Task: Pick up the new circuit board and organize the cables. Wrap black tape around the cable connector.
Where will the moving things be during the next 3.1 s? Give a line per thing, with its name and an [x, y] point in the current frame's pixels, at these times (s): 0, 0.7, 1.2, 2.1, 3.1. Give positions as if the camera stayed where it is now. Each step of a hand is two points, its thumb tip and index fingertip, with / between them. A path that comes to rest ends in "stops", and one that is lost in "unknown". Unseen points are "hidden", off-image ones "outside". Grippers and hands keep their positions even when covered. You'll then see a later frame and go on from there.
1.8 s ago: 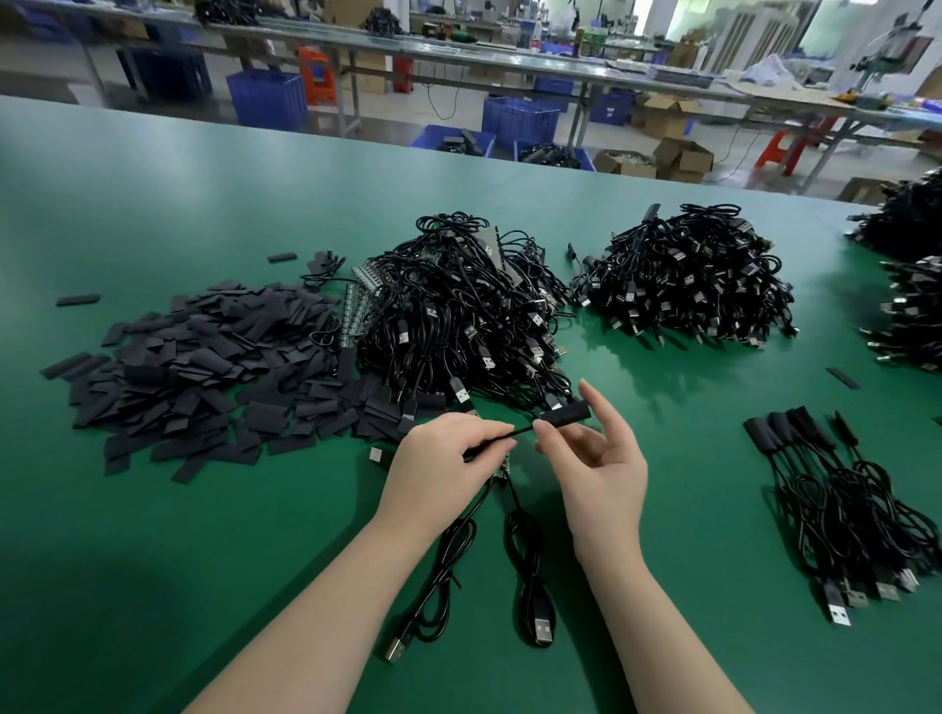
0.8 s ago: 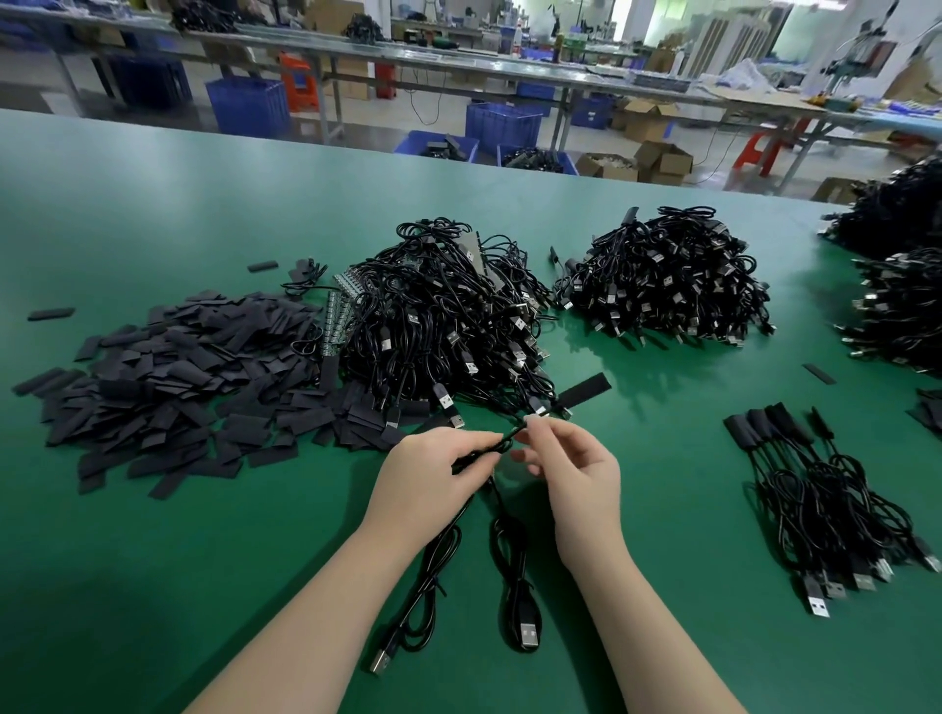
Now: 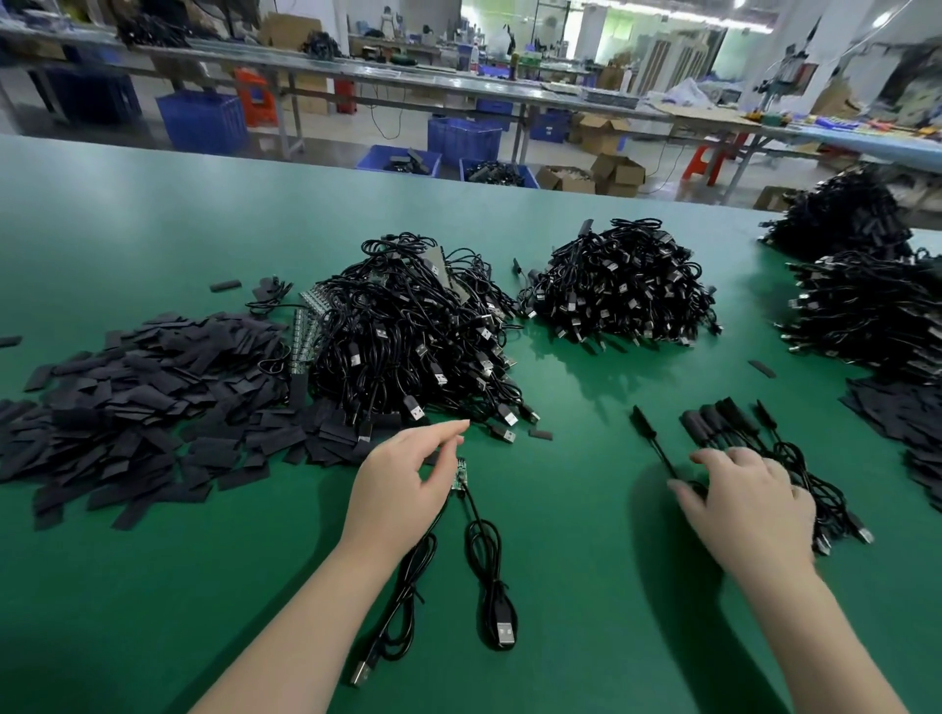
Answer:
black USB cable with sleeved end: [681, 483] [722, 493] [696, 493] stops
left hand: [450, 443]/[466, 420] [446, 448]/[466, 428] [425, 430]/[439, 408] [456, 450]/[468, 445] [457, 453]/[459, 451]
right hand: [673, 480]/[698, 460] [710, 443]/[776, 444] [689, 446]/[768, 437] [464, 449]/[470, 426] [464, 445]/[466, 447]

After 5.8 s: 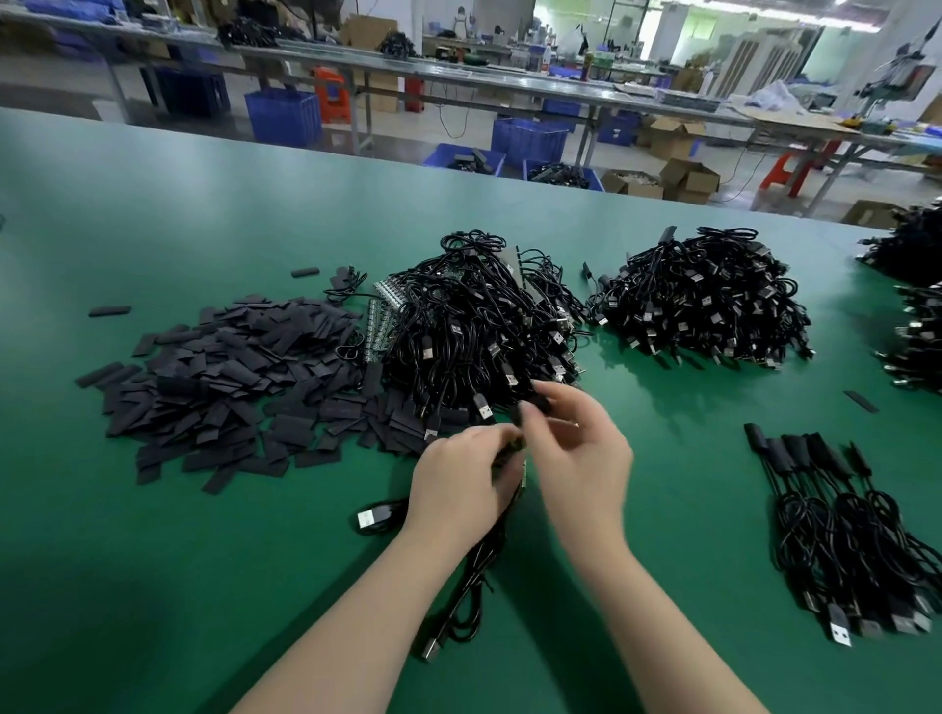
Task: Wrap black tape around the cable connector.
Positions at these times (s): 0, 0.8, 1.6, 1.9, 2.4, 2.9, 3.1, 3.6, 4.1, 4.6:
black USB cable with circuit board: [434, 486] [453, 489] stops
flat black sleeve: [533, 400] [555, 452] [564, 446] [576, 443] [559, 453] [562, 452] stops
left hand: [515, 448]/[517, 421] [536, 458]/[540, 439] [533, 456]/[544, 445] [534, 461]/[539, 437] [538, 464]/[547, 441] stops
right hand: [528, 406]/[536, 387] [553, 447]/[560, 430] [543, 454]/[551, 441] [559, 447]/[567, 449] [544, 459]/[553, 454] stops

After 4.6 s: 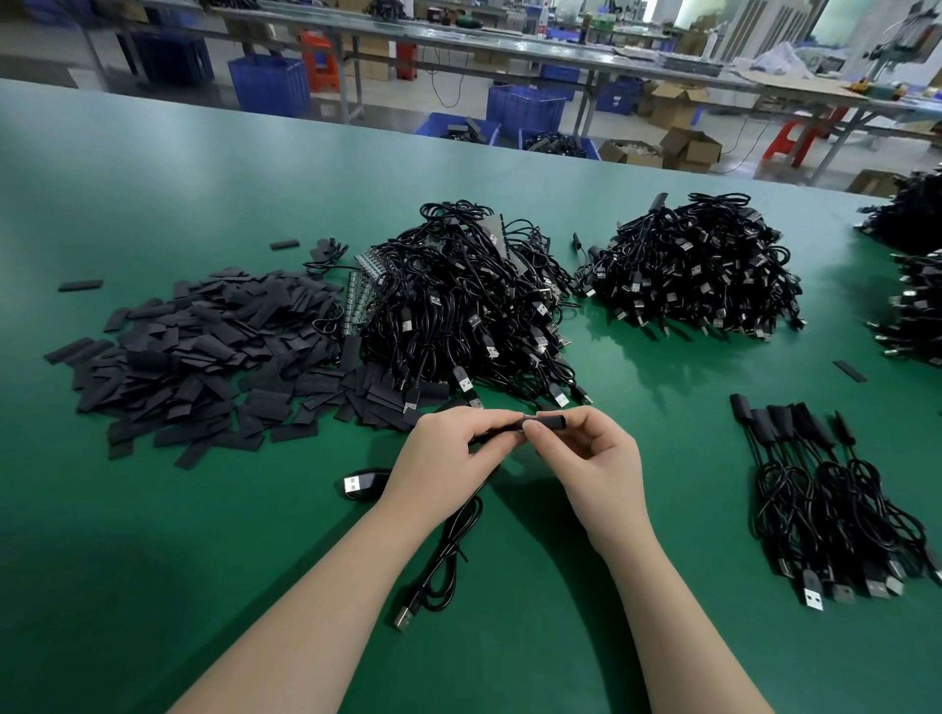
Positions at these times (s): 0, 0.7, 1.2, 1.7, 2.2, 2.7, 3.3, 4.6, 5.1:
black USB cable with circuit board: [430, 459] [429, 460] [431, 460] [430, 460] [431, 460] [431, 460] [431, 459] [440, 451] [448, 449]
right hand: [525, 429]/[534, 427] [526, 428]/[536, 426] [529, 425]/[534, 425] [526, 427]/[537, 423] [525, 430]/[536, 426] [528, 430]/[536, 422] [524, 432]/[533, 423] [535, 423]/[538, 406] [533, 423]/[535, 416]

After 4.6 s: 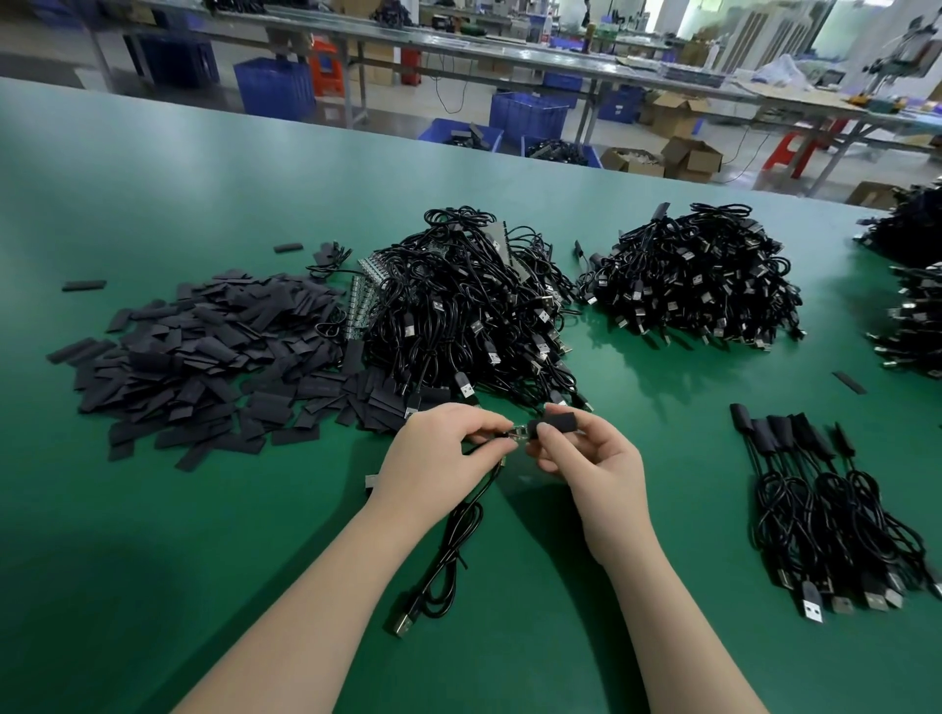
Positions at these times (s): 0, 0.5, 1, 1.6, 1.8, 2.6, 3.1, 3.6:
black USB cable with circuit board: [442, 456] [449, 455] [452, 455] [452, 455] [449, 453] [453, 454] [470, 453] [471, 453]
flat black sleeve: [555, 424] [552, 423] [553, 424] [545, 426] [538, 419] [535, 418] [576, 408] [576, 395]
right hand: [537, 431]/[540, 413] [534, 430]/[537, 423] [536, 426]/[537, 428] [527, 432]/[530, 429] [535, 426]/[561, 385] [513, 436]/[520, 424] [558, 420]/[551, 431] [532, 428]/[528, 420]

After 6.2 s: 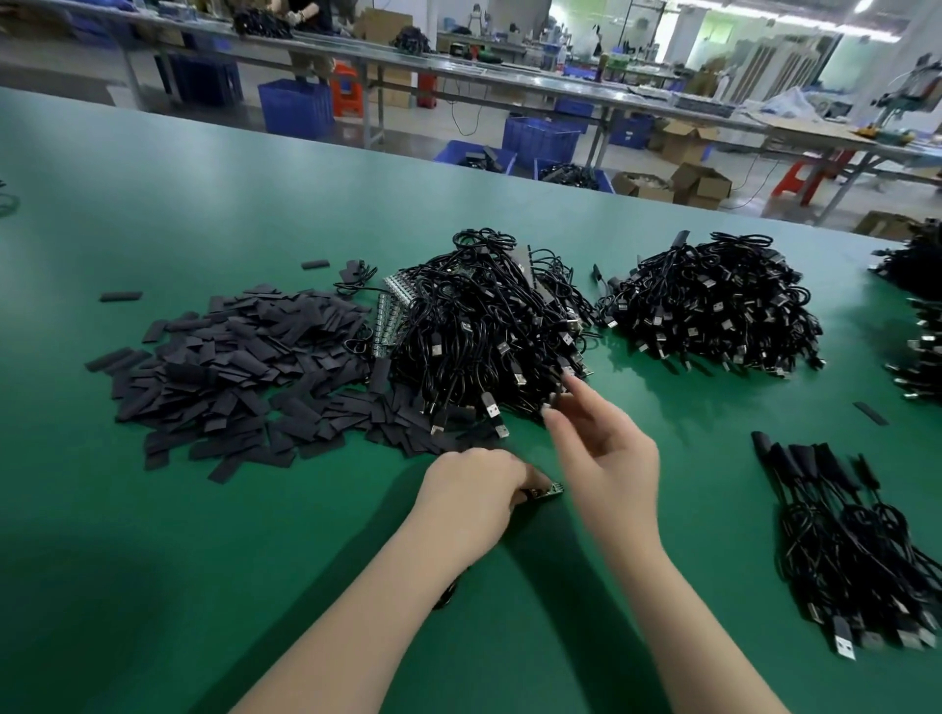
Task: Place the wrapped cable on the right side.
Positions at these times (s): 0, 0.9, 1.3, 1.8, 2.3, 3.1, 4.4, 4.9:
black USB cable with circuit board: [486, 530] [492, 478] stops
left hand: [504, 475]/[549, 464] [541, 452]/[543, 442] [545, 451]/[551, 447] [544, 457]/[543, 445] [553, 457]/[550, 436] [544, 455]/[553, 437] stops
right hand: [548, 415]/[564, 371] [581, 442]/[591, 429] [566, 450]/[577, 443] [558, 452]/[571, 422] [568, 444]/[571, 458] [577, 443]/[589, 434] stops

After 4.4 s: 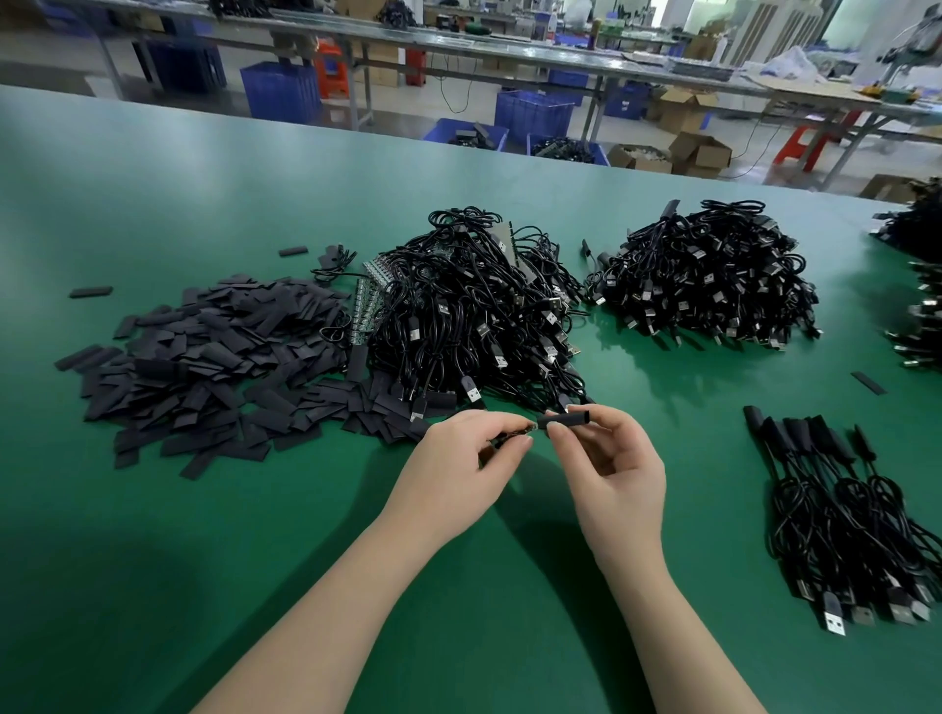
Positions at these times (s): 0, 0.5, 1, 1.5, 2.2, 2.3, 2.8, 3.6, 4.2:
flat black sleeve: [565, 420] [566, 418] [554, 423] [556, 424] [560, 425] [560, 426] [558, 427] [551, 426] [545, 421]
left hand: [524, 439]/[533, 421] [526, 442]/[538, 419] [535, 443]/[535, 399] [526, 444]/[538, 420] [526, 443]/[531, 427] [526, 444]/[531, 429] [526, 441]/[533, 431] [528, 444]/[535, 419] [521, 438]/[531, 412]
right hand: [552, 428]/[567, 416] [553, 427]/[563, 415] [541, 435]/[549, 421] [543, 433]/[552, 418] [541, 433]/[547, 417] [544, 432]/[546, 420] [546, 436]/[544, 424] [535, 435]/[547, 407] [533, 436]/[556, 386]

